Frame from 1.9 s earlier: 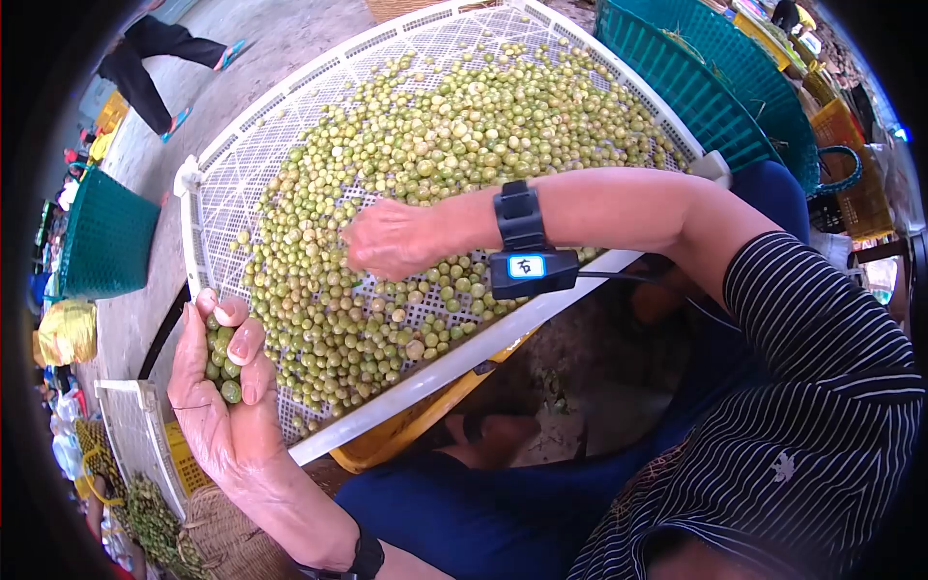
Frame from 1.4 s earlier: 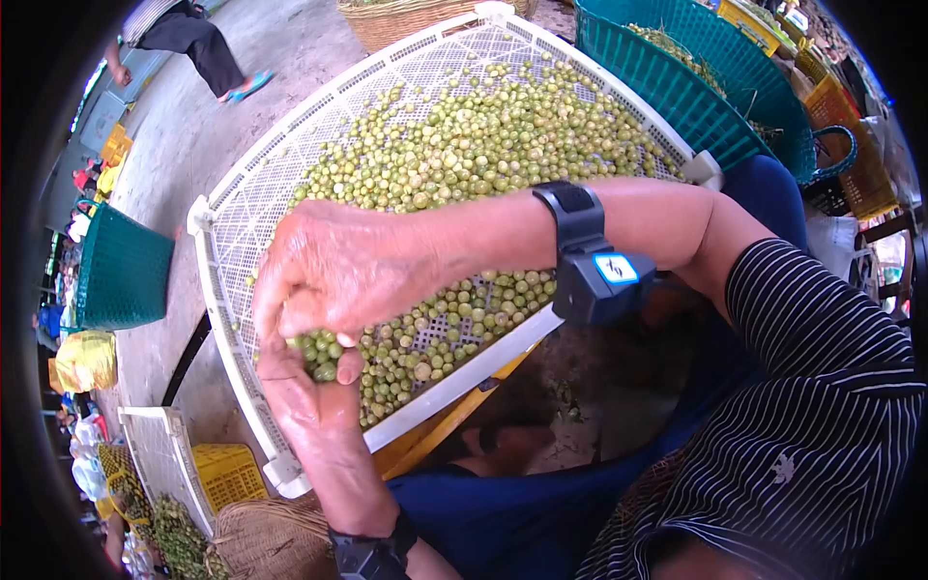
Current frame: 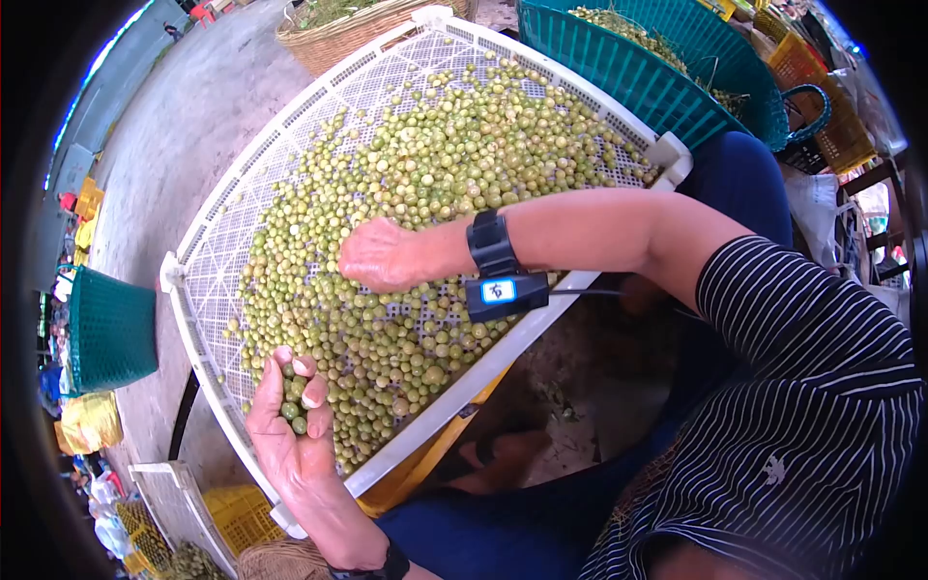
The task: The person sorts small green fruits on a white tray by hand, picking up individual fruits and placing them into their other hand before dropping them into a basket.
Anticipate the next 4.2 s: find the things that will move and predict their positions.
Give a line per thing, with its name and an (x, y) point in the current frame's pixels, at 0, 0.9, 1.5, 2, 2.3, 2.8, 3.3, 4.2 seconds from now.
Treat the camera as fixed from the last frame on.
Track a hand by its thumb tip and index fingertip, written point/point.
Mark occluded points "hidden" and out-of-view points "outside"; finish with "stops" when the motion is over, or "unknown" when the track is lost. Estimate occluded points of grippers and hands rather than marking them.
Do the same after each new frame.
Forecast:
left hand: (265, 360)/(281, 354) (266, 364)/(285, 355) (267, 363)/(288, 357) (266, 367)/(283, 360) (267, 366)/(288, 357) (266, 369)/(287, 363) (264, 374)/(283, 367) (344, 338)/(348, 346)
right hand: (371, 267)/(379, 267) (337, 211)/(348, 211) (325, 219)/(326, 224) (319, 211)/(323, 217) (325, 240)/(334, 236) (321, 224)/(329, 228) (345, 276)/(363, 266) (388, 412)/(371, 394)

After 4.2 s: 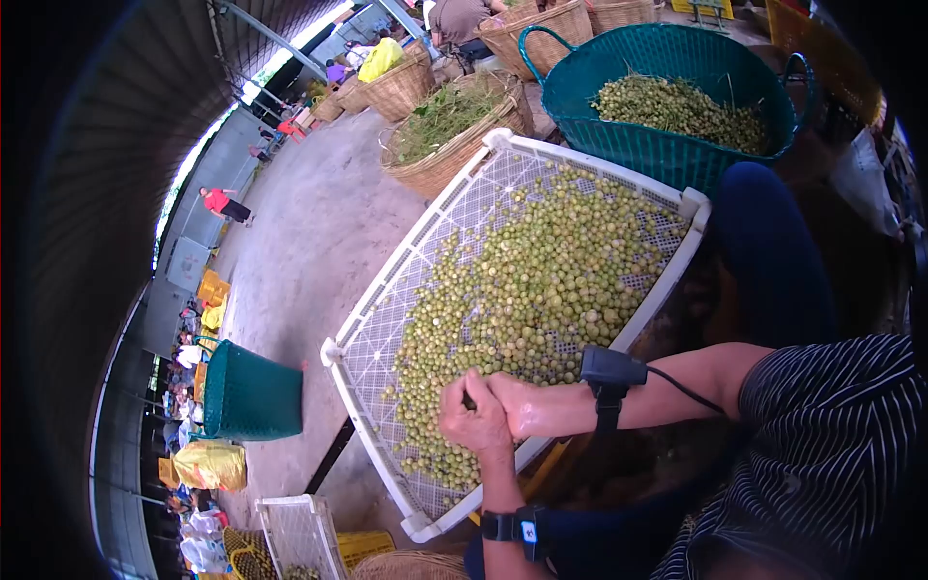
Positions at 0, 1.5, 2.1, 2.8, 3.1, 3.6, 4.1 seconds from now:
left hand: (472, 377)/(474, 382) (426, 440)/(412, 462) (469, 408)/(436, 422) (528, 356)/(489, 351) (578, 351)/(535, 335) (567, 362)/(554, 339) (539, 369)/(537, 349)
right hand: (501, 429)/(490, 416) (828, 122)/(826, 130) (775, 129)/(774, 129) (542, 256)/(542, 253) (542, 338)/(538, 327) (600, 304)/(597, 301) (595, 291)/(596, 286)

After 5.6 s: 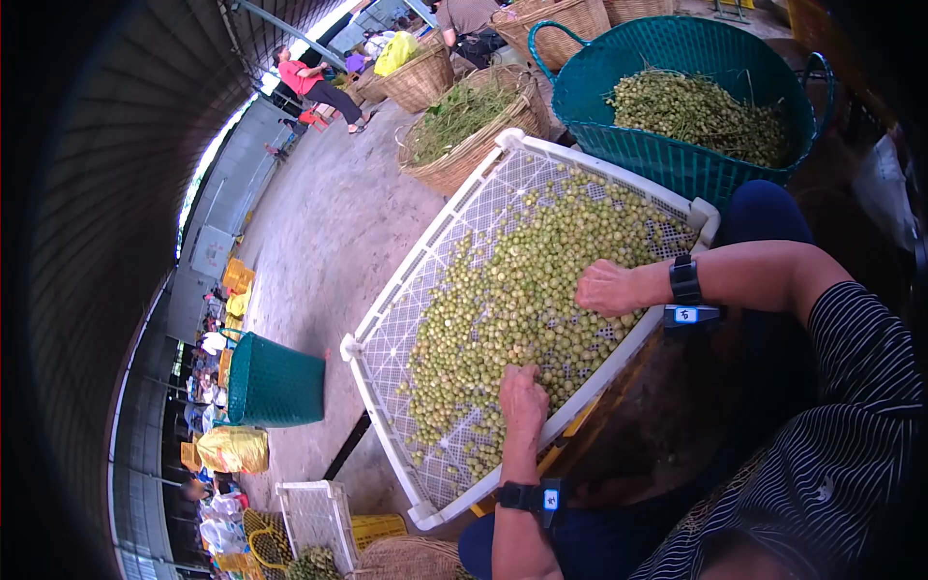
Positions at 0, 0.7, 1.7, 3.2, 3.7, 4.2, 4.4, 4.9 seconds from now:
left hand: (530, 386)/(535, 373) (525, 382)/(530, 371) (513, 382)/(518, 372) (506, 389)/(507, 379) stops
right hand: (597, 303)/(596, 297) (584, 300)/(588, 296) (584, 297)/(588, 297) (513, 345)/(516, 339) (563, 233)/(566, 229) (540, 234)/(541, 234) (541, 229)/(543, 230) (546, 237)/(546, 234)

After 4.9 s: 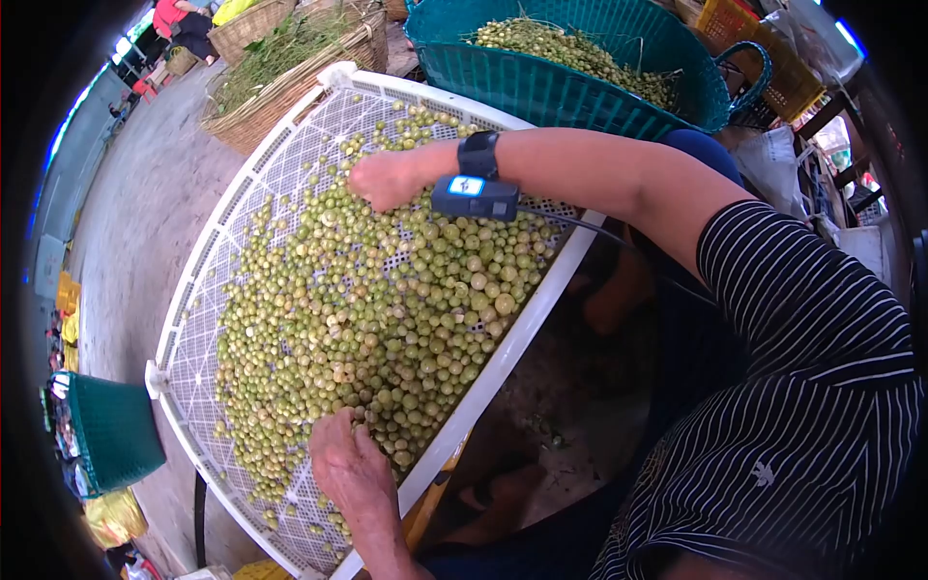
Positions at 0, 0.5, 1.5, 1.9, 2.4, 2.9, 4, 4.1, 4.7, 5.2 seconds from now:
handful of small green fruits: hidden hidden hidden hidden (338, 416) (322, 464) hidden hidden (382, 453) (376, 446)
left hand: (358, 436)/(350, 419) (362, 435)/(354, 420) (361, 437)/(350, 419) (349, 438)/(340, 421) (313, 411)/(362, 396) (292, 435)/(307, 435) unknown
right hand: (375, 196)/(375, 191) (351, 202)/(363, 205) (349, 219)/(360, 219) (362, 232)/(368, 235) (294, 414)/(319, 411) (374, 253)/(365, 270) unknown

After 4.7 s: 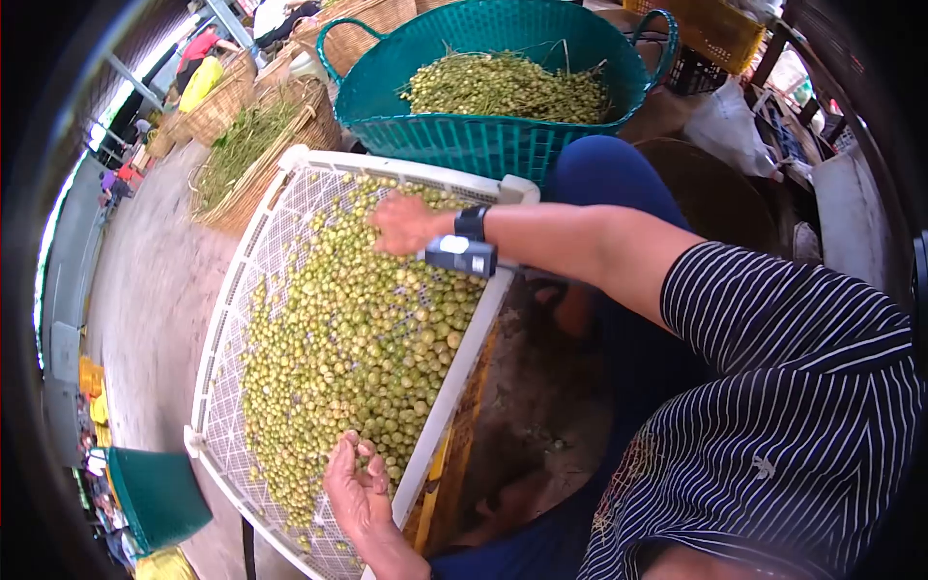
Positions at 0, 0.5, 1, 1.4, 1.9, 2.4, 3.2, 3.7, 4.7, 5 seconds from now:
handful of small green fruits: (362, 468) (358, 464) (361, 461) (364, 460) (368, 458) (378, 463) (355, 472) (344, 470) (328, 481) (303, 499)
right hand: (383, 247)/(374, 228) (356, 392)/(351, 389) (367, 236)/(367, 235) (349, 249)/(350, 254) (340, 272)/(348, 265) (362, 268)/(365, 269) (395, 350)/(387, 348) (411, 227)/(418, 222) (417, 285)/(415, 281) (400, 374)/(394, 378)

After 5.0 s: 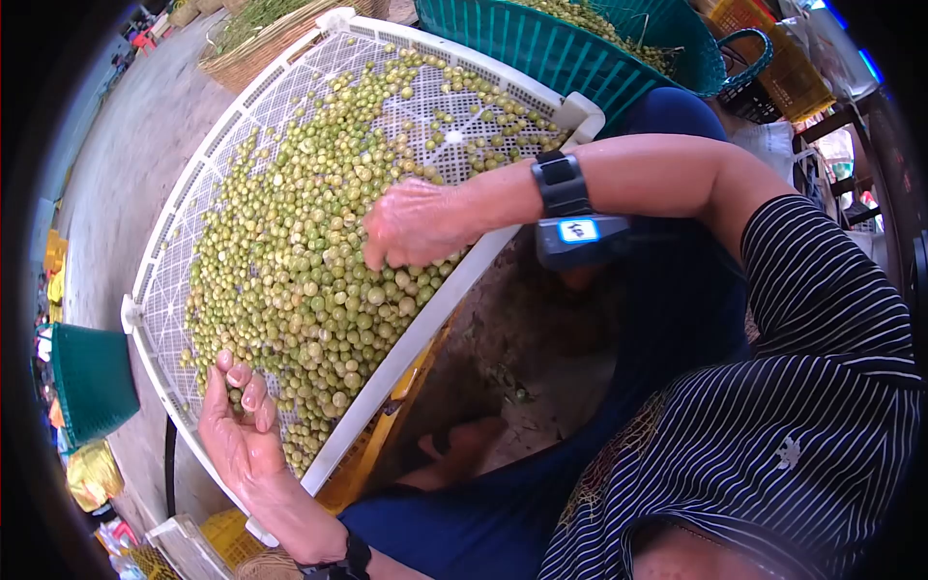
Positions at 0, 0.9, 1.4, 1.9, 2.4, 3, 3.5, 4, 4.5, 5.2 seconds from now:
handful of small green fruits: (236, 399) (350, 340) (349, 350) (343, 351) (347, 351) (345, 353) (339, 353) (316, 354) (290, 372) (264, 407)
left hand: (208, 364)/(222, 356) (309, 305)/(347, 306) (330, 309)/(350, 313) (317, 313)/(342, 316) (320, 312)/(346, 317) (320, 314)/(345, 319) (310, 318)/(338, 320) (286, 323)/(306, 325) (255, 333)/(284, 338) (225, 363)/(259, 370)
right hand: (400, 256)/(389, 261) (344, 270)/(362, 259) (389, 232)/(392, 223) (385, 214)/(388, 213) (355, 201)/(355, 207) (334, 211)/(335, 211) (336, 206)/(338, 202) (257, 241)/(259, 239) (234, 366)/(219, 355) (202, 294)/(204, 292)

